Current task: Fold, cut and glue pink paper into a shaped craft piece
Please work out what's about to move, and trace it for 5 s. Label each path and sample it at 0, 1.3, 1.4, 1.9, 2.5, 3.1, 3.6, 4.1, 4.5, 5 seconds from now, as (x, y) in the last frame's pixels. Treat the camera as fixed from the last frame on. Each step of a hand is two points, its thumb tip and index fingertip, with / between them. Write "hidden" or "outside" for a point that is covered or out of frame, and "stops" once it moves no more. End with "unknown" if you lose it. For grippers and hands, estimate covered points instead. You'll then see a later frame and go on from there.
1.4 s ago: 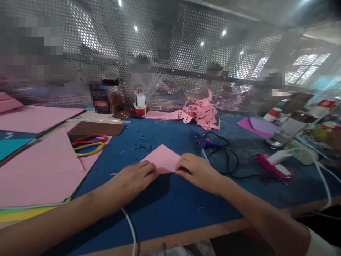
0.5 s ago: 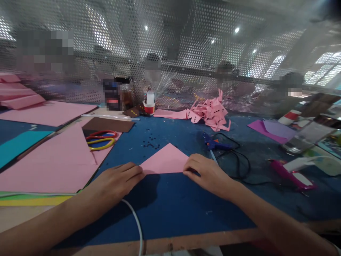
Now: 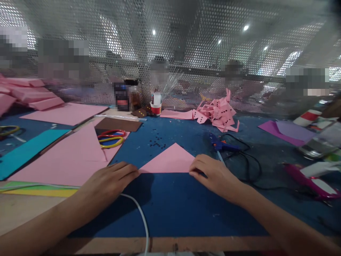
left hand: (128, 178)/(142, 175) (160, 172)/(160, 175) (162, 172)/(160, 174) (163, 168)/(162, 173) (162, 167)/(160, 169) (161, 169)/(172, 171) (158, 173)/(172, 173) stops
right hand: (193, 171)/(191, 173) (190, 171)/(192, 173) (190, 169)/(192, 172) (190, 173)/(191, 174) (190, 169)/(191, 171) (191, 169)/(191, 170) (196, 170)/(194, 171) (200, 170)/(199, 172) (202, 169)/(200, 172) (203, 170)/(202, 172)

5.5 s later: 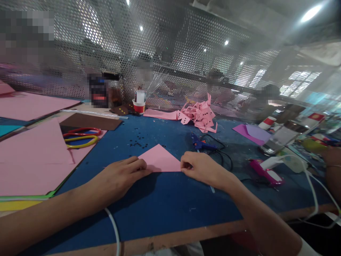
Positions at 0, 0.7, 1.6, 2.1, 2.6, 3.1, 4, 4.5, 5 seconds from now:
left hand: (137, 174)/(155, 172) (137, 175)/(155, 173) (134, 178)/(153, 173) (133, 177)/(154, 173) (135, 177)/(154, 173) (131, 179)/(151, 174) (105, 180)/(128, 175) (96, 179)/(116, 175) (139, 173)/(140, 176)
right hand: (186, 168)/(185, 171) (170, 170)/(169, 171) (173, 170)/(171, 171) (187, 168)/(184, 171) (177, 166)/(175, 167) (166, 170)/(164, 172) (168, 170)/(165, 173) (168, 170)/(165, 174) (165, 170)/(165, 172)

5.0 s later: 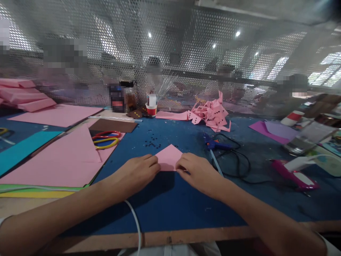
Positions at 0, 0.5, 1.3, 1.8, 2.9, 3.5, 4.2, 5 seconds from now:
left hand: (155, 170)/(156, 173) (158, 170)/(156, 173) (155, 170)/(157, 173) (156, 167)/(157, 169) (153, 169)/(151, 170) (149, 168)/(146, 169) (146, 168)/(147, 168) (146, 167)/(153, 172)

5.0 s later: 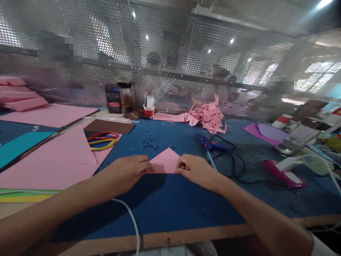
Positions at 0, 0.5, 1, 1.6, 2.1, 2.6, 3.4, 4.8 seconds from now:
left hand: (144, 169)/(151, 173) (145, 174)/(163, 174) (145, 174)/(164, 173) (144, 174)/(167, 172) stops
right hand: (177, 171)/(178, 170) (178, 170)/(178, 171) (182, 171)/(183, 171) (186, 171)/(187, 171) (190, 170)/(191, 171) (195, 170)/(196, 172) (199, 169)/(200, 172) (204, 168)/(204, 173)

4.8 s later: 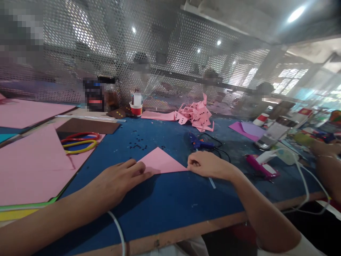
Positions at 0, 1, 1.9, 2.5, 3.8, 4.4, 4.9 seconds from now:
left hand: (127, 178)/(155, 173) (131, 178)/(153, 174) (137, 174)/(142, 177) (139, 168)/(141, 172) (136, 174)/(157, 171) (135, 174)/(161, 171) (135, 176)/(158, 173)
right hand: (193, 166)/(193, 171) (169, 175)/(168, 173) (169, 172)/(170, 174) (170, 169)/(171, 169) (181, 167)/(180, 169) (188, 165)/(187, 168) (163, 170)/(161, 170)

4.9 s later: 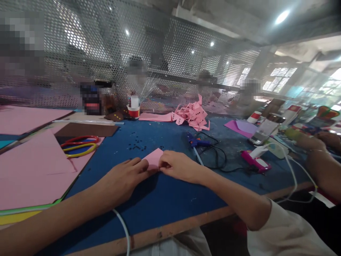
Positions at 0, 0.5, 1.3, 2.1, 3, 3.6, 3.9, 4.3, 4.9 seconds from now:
left hand: (135, 176)/(157, 171) (135, 175)/(158, 171) (133, 176)/(160, 170) (134, 175)/(161, 169) (145, 173)/(153, 173) (143, 174)/(147, 176) (133, 175)/(140, 177) (124, 176)/(133, 177) (104, 181)/(119, 177)
right hand: (162, 168)/(160, 169) (163, 168)/(163, 168) (185, 167)/(182, 167) (195, 166)/(193, 167) (167, 168)/(165, 169) stops

